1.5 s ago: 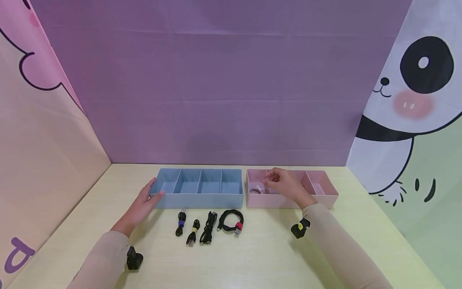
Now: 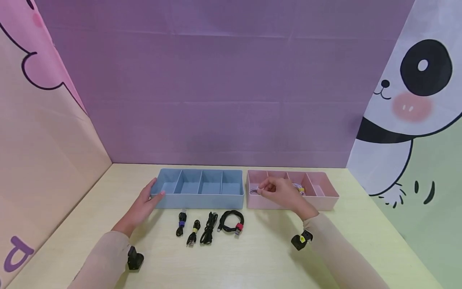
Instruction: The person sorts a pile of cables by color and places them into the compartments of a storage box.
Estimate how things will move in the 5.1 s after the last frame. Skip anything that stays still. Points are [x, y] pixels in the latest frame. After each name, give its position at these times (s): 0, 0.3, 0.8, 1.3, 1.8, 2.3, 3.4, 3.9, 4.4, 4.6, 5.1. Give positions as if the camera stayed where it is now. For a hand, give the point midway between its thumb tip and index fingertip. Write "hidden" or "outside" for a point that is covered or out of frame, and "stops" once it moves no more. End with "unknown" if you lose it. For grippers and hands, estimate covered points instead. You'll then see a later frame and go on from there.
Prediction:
right hand: [253, 191] [251, 195] [247, 199] [242, 204] [238, 207] [233, 211] [232, 216] stops

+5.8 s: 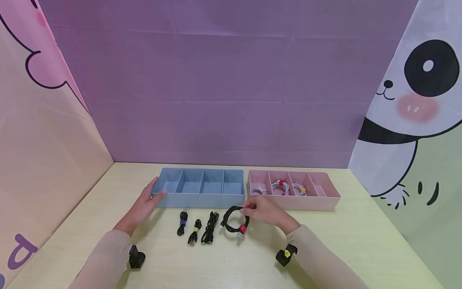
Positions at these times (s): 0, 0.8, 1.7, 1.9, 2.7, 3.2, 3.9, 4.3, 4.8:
coiled black cable with red tie: [235, 220] [236, 211] [237, 201] [237, 199] [238, 186] [239, 180] [238, 178] [238, 179] [233, 186]
right hand: [235, 209] [235, 203] [237, 194] [237, 192] [239, 181] [241, 176] [240, 174] stops

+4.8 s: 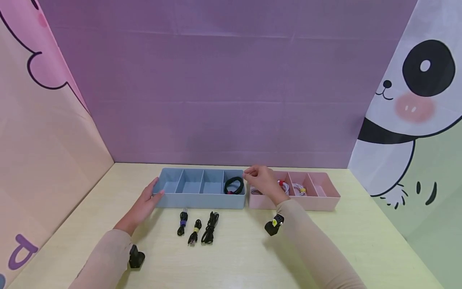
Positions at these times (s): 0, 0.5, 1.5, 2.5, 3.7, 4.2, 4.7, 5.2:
right hand: [237, 174] [235, 175] [225, 185] [214, 203] [209, 224] stops

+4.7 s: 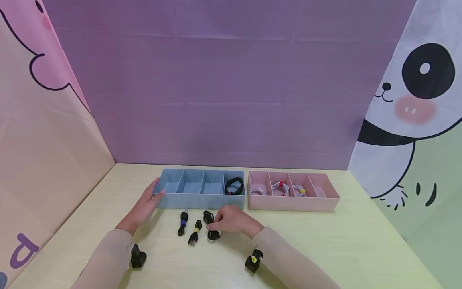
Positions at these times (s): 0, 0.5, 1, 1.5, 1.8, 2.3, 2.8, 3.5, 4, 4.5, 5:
plain black bundled cable: [212, 226] [212, 224] [211, 222] [212, 215] [211, 211] [211, 205] [211, 196] [213, 187] [213, 183] stops
right hand: [207, 227] [207, 225] [206, 222] [207, 216] [206, 211] [206, 205] [206, 197] [208, 188] [208, 184] [207, 181] [207, 180]

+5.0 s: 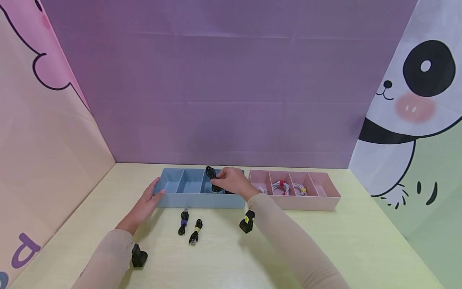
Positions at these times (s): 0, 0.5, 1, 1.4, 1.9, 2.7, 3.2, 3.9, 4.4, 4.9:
right hand: [208, 180] [209, 179] [207, 181] [205, 184] [203, 188] [201, 197] [197, 209] [191, 218] [191, 226] [194, 231]

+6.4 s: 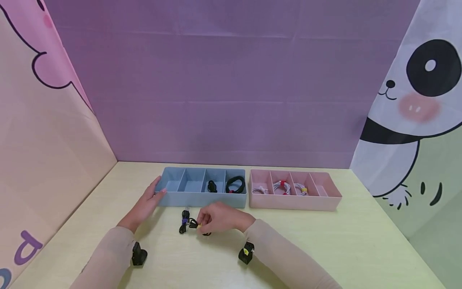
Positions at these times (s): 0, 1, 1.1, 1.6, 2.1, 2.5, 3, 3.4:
black cable with yellow tie: [199, 226] [194, 210] [194, 209] [195, 201] [195, 192] [196, 186] [196, 180] [195, 179]
right hand: [194, 227] [189, 211] [189, 210] [190, 202] [189, 194] [190, 186] [190, 180] [188, 179]

